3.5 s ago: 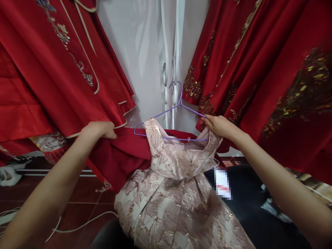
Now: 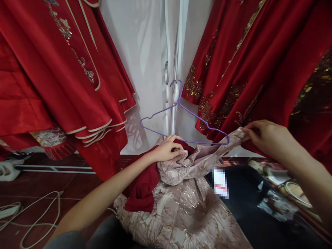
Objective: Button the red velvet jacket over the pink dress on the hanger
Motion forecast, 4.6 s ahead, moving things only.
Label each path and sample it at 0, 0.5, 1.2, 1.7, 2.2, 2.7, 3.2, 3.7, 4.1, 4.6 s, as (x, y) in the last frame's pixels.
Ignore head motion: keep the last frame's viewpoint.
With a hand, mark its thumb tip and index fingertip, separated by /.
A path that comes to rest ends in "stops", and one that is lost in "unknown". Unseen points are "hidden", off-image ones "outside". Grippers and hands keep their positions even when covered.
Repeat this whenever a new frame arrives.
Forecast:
pink brocade dress: (183, 195) (182, 194) (182, 194) (178, 188) (179, 187) (179, 187) (179, 187) (178, 187) (177, 185) (176, 184)
red velvet jacket: (142, 187) (142, 187) (142, 187) (142, 187) (142, 187) (142, 187) (142, 187) (132, 162) (166, 122) (169, 119)
left hand: (185, 153)/(183, 154) (185, 153)/(183, 154) (186, 150)/(185, 152) (134, 129)/(135, 132) (135, 128)/(137, 129) (150, 119)/(150, 120) (144, 134)/(139, 139) (142, 137)/(138, 139) (160, 108)/(158, 108) (167, 109)/(168, 109)
right hand: (246, 130)/(246, 131) (247, 129)/(248, 129) (204, 118)/(202, 119) (207, 119)/(206, 121) (207, 119)/(206, 121) (206, 121)/(204, 123) (205, 121)/(205, 123) (206, 120)/(206, 122) (206, 120)/(205, 123) (184, 104)/(180, 122)

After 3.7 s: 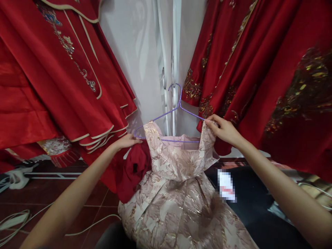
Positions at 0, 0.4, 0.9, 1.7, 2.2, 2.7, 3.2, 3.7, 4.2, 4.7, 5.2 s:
red velvet jacket: (132, 168) (163, 127) (166, 124) (173, 126) (176, 124) (177, 123) (177, 126) (176, 128) (177, 128) (173, 127) (173, 128)
left hand: (143, 141)/(140, 143) (159, 113)/(158, 112) (166, 113)/(168, 113) (165, 113)/(164, 111) (164, 111)/(167, 110) (165, 111)/(168, 111) (159, 117)/(152, 121) (150, 127)/(140, 126) (151, 127)/(142, 129) (149, 132)/(145, 133) (148, 127)/(143, 129)
right hand: (206, 122)/(207, 124) (206, 122)/(206, 125) (183, 107)/(180, 125) (188, 114)/(185, 112) (196, 111)/(190, 106) (204, 110)/(204, 107) (222, 108)/(217, 105) (231, 118)/(229, 110) (251, 125)/(242, 119) (225, 133)/(225, 133) (234, 138)/(228, 131)

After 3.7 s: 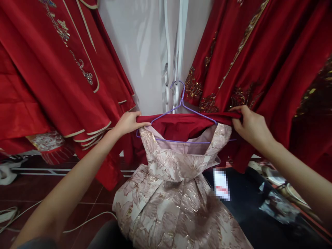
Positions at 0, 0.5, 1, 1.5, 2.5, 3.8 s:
red velvet jacket: (181, 127) (181, 127) (178, 126) (177, 126) (178, 129) (170, 123)
purple wire hanger: (182, 116) (182, 115) (180, 116) (180, 115) (180, 115) (172, 116)
left hand: (150, 125)/(139, 123) (150, 125)/(141, 126) (149, 129)/(144, 130) (148, 125)/(142, 127) (149, 126)/(142, 129) (126, 120)/(126, 116)
right hand: (233, 119)/(230, 111) (252, 126)/(243, 121) (226, 134)/(226, 134) (234, 139)/(229, 131) (211, 143)/(202, 138) (184, 138)/(184, 139)

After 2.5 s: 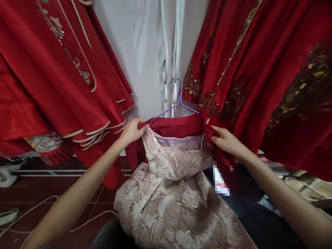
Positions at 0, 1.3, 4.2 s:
red velvet jacket: (177, 127) (168, 121) (153, 161)
purple wire hanger: (178, 113) (171, 114) (183, 116)
left hand: (148, 125)/(141, 128) (125, 119)/(124, 115) unknown
right hand: (210, 140)/(201, 135) (184, 136)/(183, 136) (191, 108)/(195, 111)

